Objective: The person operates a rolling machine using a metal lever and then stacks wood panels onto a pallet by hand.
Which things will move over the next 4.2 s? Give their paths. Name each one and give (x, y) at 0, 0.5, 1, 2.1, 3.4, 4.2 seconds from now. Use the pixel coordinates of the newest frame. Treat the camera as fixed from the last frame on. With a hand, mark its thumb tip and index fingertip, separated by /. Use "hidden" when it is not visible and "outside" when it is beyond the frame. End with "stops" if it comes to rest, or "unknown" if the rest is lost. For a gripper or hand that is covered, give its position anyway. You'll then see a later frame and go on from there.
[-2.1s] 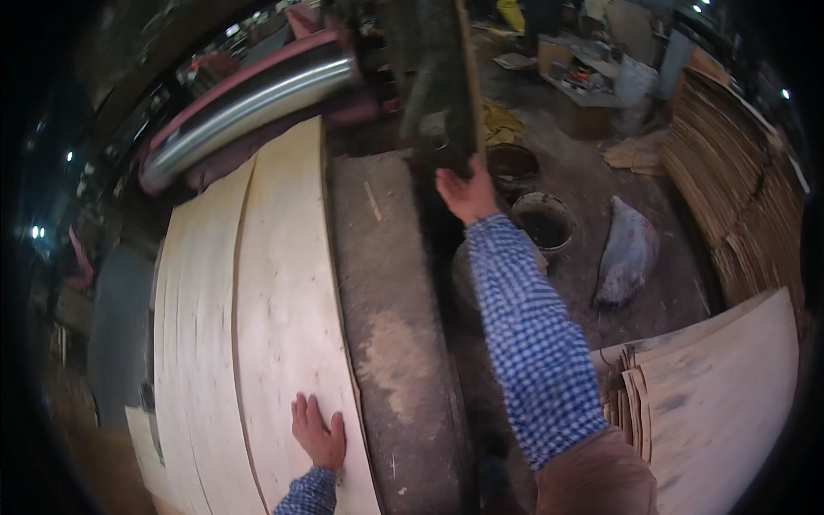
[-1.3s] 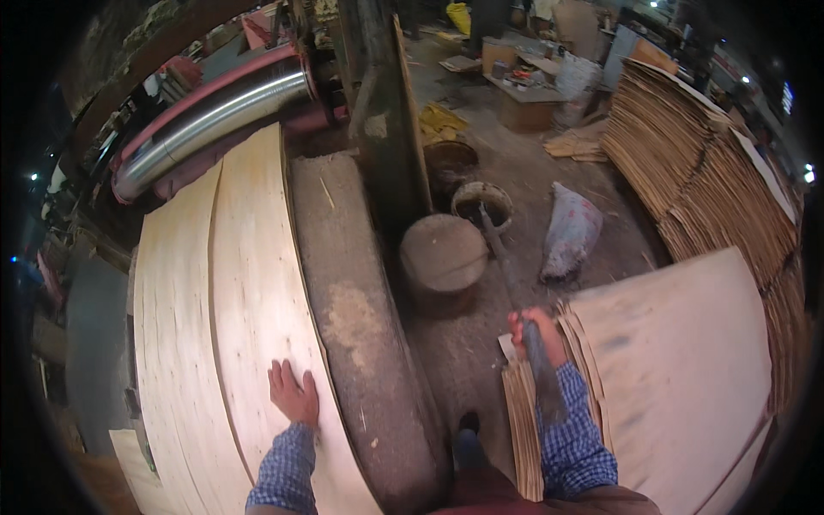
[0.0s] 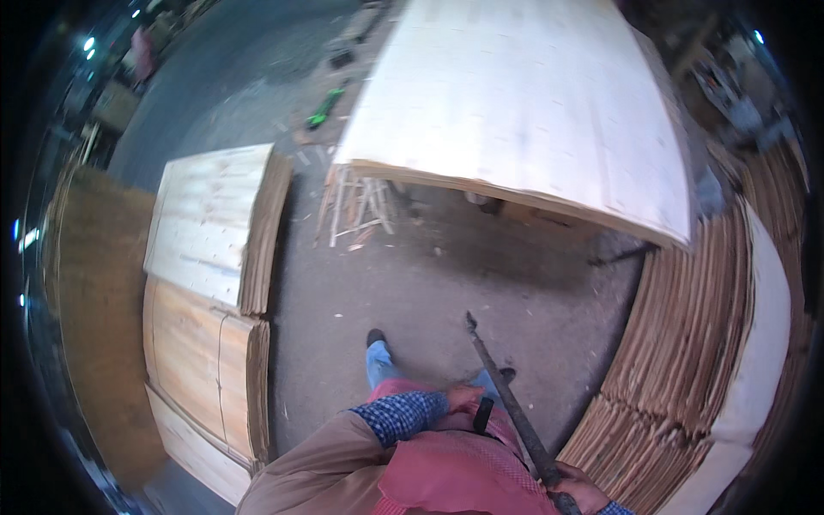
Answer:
long metal scraper pole: (511, 404) (331, 262) (269, 106) outside outside outside
left hand: (483, 389)/(483, 395) (321, 234)/(330, 240) (272, 94)/(274, 99) outside outside outside
right hand: (554, 486)/(546, 467) (355, 299)/(346, 302) (295, 221)/(319, 211) (294, 66)/(296, 82) (316, 52)/(308, 60) (316, 54)/(307, 65)

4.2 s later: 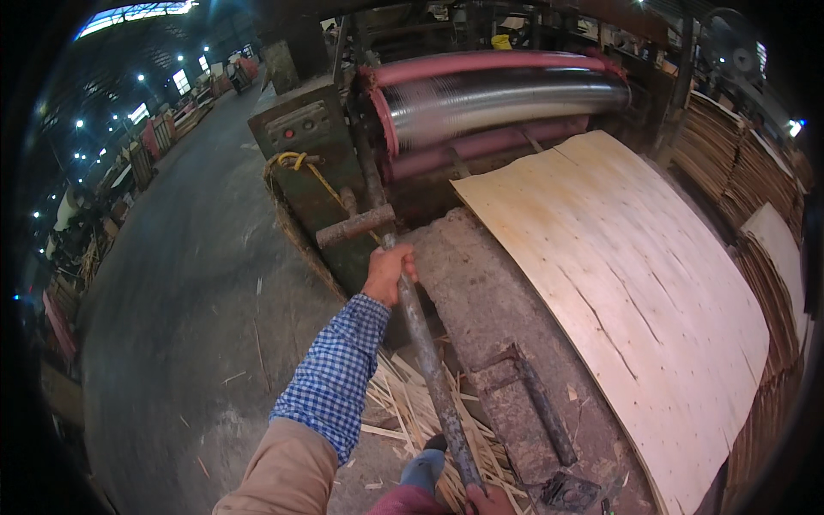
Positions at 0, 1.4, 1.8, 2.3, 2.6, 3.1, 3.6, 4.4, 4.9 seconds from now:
long metal scraper pole: (409, 299) (546, 273) (558, 336) (479, 357) (471, 337) (422, 349) (422, 344) (557, 316) (585, 268)
left hand: (410, 245)/(406, 250) (539, 221)/(539, 232) (568, 306)/(564, 317) (480, 325)/(479, 330) (455, 287)/(456, 295) (415, 291)/(409, 296) (410, 266)/(405, 275) (598, 370)/(594, 366) (559, 210)/(571, 218)
right hand: (472, 491)/(469, 507) outside outside outside outside outside (474, 488)/(457, 500) outside unknown

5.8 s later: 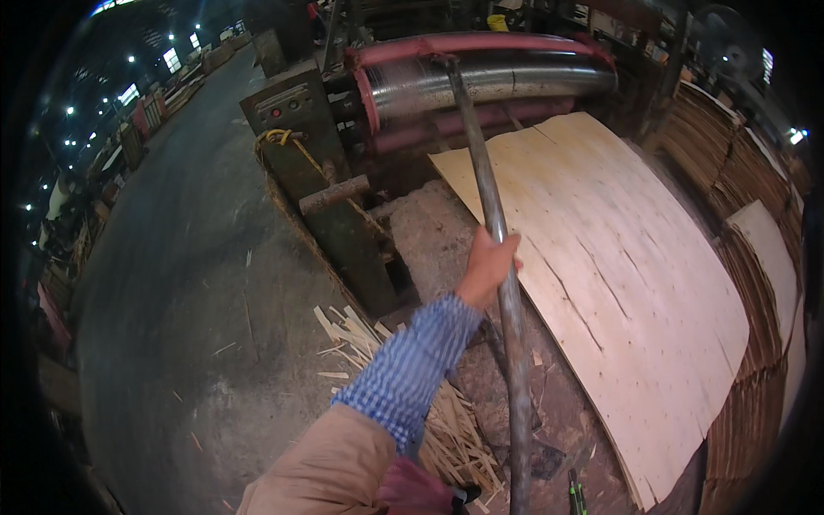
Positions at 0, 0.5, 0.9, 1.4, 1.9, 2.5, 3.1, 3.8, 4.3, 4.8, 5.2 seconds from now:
long metal scraper pole: (503, 260) (442, 330) (422, 306) (393, 316) (390, 306) (391, 313) (413, 327) (523, 234) (570, 276) (519, 237) (533, 288)
left hand: (518, 235)/(505, 236) (421, 273)/(425, 279) (414, 253)/(416, 261) (392, 249)/(387, 255) (389, 248)/(385, 253) (389, 250)/(384, 255) (394, 256)/(394, 264) (506, 170)/(513, 182) (559, 218)/(557, 227) (527, 181)/(522, 187) (549, 273)/(538, 274)
right hand: outside outside (508, 479)/(500, 487) (430, 477)/(422, 477) (430, 474)/(421, 482) (431, 472)/(421, 475) (495, 514)/outside outside outside (530, 485)/(512, 501) outside

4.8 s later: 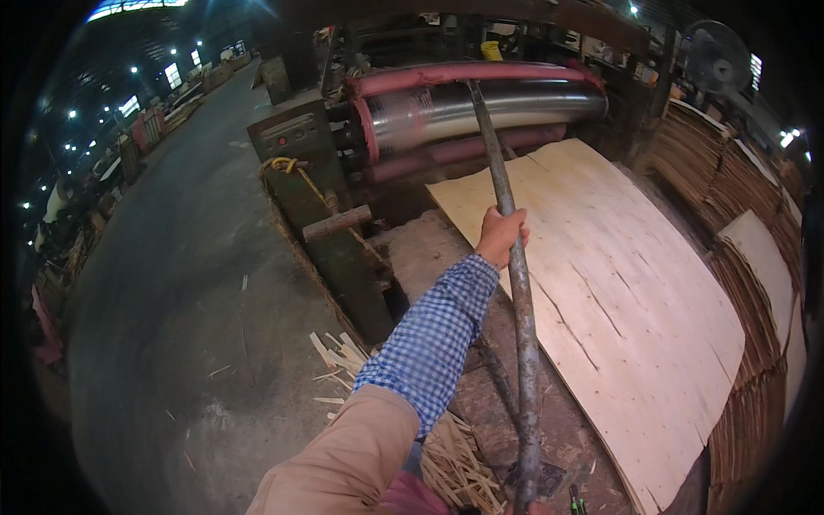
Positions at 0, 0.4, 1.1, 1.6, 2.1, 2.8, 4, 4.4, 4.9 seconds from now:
long metal scraper pole: (518, 264) (531, 312) (437, 292) (417, 291) (414, 289) (388, 291) (389, 284) (425, 283) (488, 270)
left hand: (524, 211)/(519, 216) (546, 297)/(535, 299) (426, 235)/(426, 244) (414, 231)/(412, 240) (417, 253)/(413, 260) (393, 252)/(389, 253) (392, 247)/(389, 249) (424, 251)/(426, 257) (509, 267)/(510, 281)
right hand: (533, 500)/outside outside (561, 514)/outside (507, 497)/(512, 497) (501, 485)/(507, 481) (445, 484)/(460, 471) (445, 482)/(460, 476) (506, 479)/(531, 466) (577, 503)/(602, 485)

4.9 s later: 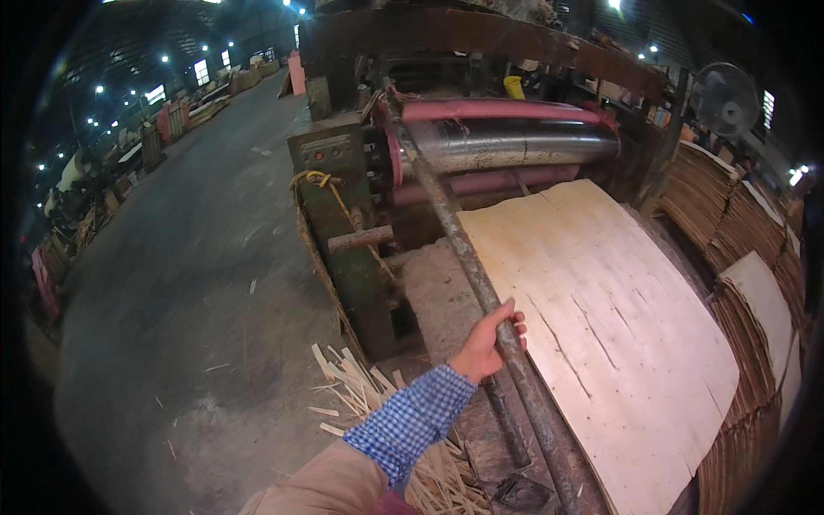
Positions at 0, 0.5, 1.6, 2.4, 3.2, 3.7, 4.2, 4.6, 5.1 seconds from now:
long metal scraper pole: (487, 296) (518, 338) (499, 323) (404, 327) (393, 331) (393, 329) (392, 332) (399, 342) (434, 358)
left hand: (506, 294)/(506, 307) (529, 317)/(527, 325) (527, 327)/(527, 331) (405, 258)/(402, 266) (396, 255)/(393, 264) (396, 256)/(394, 265) (397, 257)/(393, 267) (398, 254)/(396, 262) (460, 358)/(453, 353)
right hand: outside/(586, 506) outside outside (469, 514)/outside outside outside (452, 514)/outside outside outside

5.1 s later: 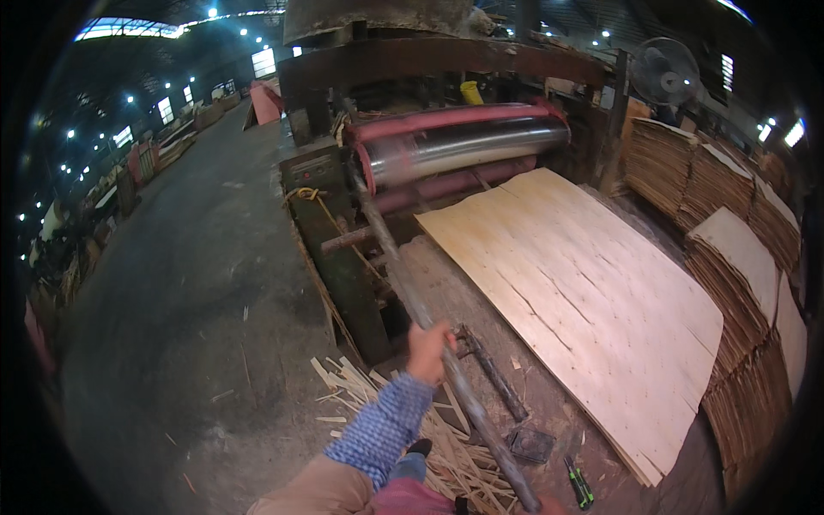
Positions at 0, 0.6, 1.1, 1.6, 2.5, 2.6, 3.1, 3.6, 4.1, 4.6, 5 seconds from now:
long metal scraper pole: (425, 324) (490, 255) (490, 263) (514, 296) (413, 330) (412, 326) (393, 334) (390, 323) stops
left hand: (446, 322)/(440, 319) (500, 242)/(498, 253) (500, 251)/(498, 259) (530, 298)/(525, 305) (403, 300)/(404, 305) (402, 297)/(403, 303) (387, 297)/(385, 302) (384, 293)/(384, 297) (384, 292)/(383, 295) stops
right hand: (516, 510)/(523, 506) (546, 471)/(554, 465) (543, 483)/(540, 489) outside (500, 446)/(490, 441) (482, 440)/(471, 445) (437, 434)/(424, 444) (431, 417)/(419, 422) (429, 420)/(426, 413) (429, 417)/(420, 425) (427, 410)/(418, 417)

